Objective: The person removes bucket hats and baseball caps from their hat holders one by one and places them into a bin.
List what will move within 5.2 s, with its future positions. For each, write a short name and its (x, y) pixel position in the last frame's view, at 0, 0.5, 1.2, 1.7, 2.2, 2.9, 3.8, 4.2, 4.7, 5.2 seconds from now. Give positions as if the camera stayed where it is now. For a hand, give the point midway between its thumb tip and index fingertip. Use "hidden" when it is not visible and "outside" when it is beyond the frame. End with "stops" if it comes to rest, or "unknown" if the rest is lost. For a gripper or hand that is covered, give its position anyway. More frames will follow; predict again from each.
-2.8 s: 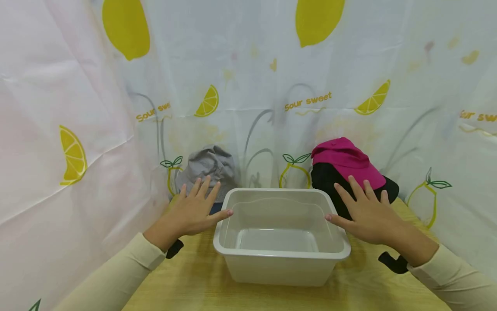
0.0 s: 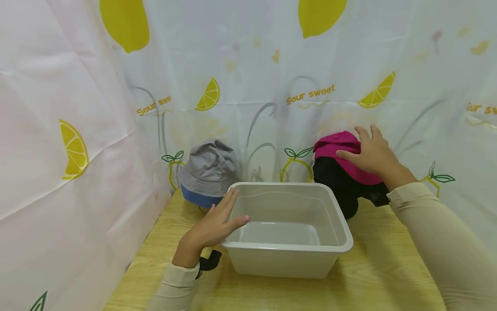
magenta baseball cap: (342, 149) (342, 149) (337, 150) (337, 151) (337, 150) (339, 141) (322, 139) (307, 147) (295, 161) (289, 176)
right hand: (343, 138) (343, 139) (337, 145) (329, 146) (334, 144) (337, 133) (322, 133) (309, 142) (297, 156) (288, 171)

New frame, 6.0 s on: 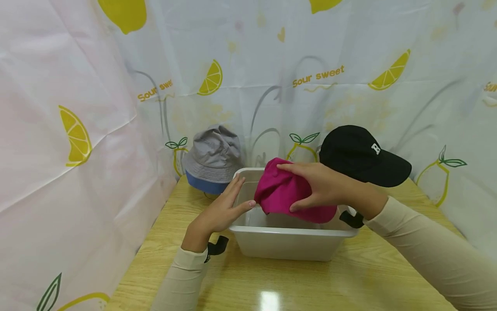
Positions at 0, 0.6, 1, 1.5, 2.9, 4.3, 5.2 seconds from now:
magenta baseball cap: (290, 191) (282, 204) (280, 208) (281, 212) (280, 216) stops
right hand: (279, 188) (270, 201) (269, 205) (271, 209) (280, 215) (306, 152) (330, 134)

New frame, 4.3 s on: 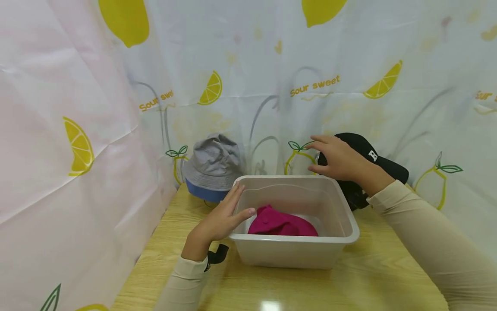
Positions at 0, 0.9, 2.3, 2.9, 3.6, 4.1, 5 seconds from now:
black baseball cap with white letter logo: (363, 155) (363, 155) (363, 155) (346, 163) (347, 156) (348, 152) (342, 142)
right hand: (304, 159) (327, 141) (341, 144) (342, 142) (348, 132) (350, 127) (345, 115)

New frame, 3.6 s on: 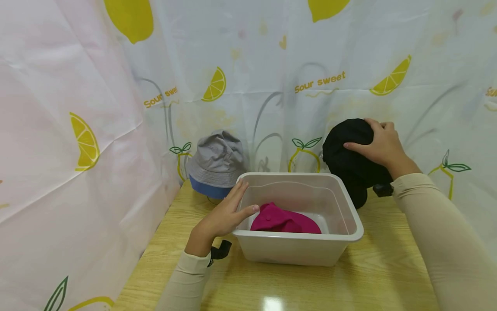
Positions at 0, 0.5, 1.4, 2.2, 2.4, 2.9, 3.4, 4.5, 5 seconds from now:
black baseball cap with white letter logo: (353, 153) (354, 149) (348, 138) (334, 140) (331, 143) (319, 148) (313, 158) (294, 182) (289, 193)
right hand: (354, 129) (356, 124) (351, 113) (334, 115) (330, 117) (319, 124) (311, 134) (287, 163) (280, 175)

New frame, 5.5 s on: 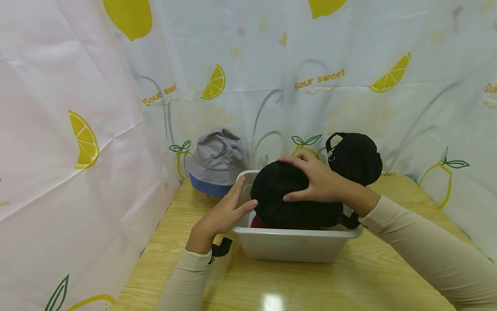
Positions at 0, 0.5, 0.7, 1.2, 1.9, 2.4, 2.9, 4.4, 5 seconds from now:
black baseball cap with white letter logo: (289, 196) (289, 200) (288, 202) (287, 206) (286, 211) (284, 214) (282, 215) (275, 219) (274, 219)
right hand: (277, 179) (274, 185) (272, 187) (271, 191) (274, 201) (277, 207) (272, 211) (261, 224) (261, 225)

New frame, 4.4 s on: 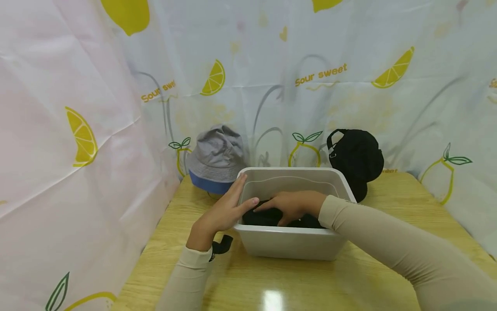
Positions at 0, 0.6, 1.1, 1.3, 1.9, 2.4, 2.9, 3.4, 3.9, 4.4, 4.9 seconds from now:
right hand: (261, 222) (262, 223) (261, 223) (261, 220) (262, 208) (265, 183) (285, 161) (305, 151) (327, 142) (349, 143) (364, 148)

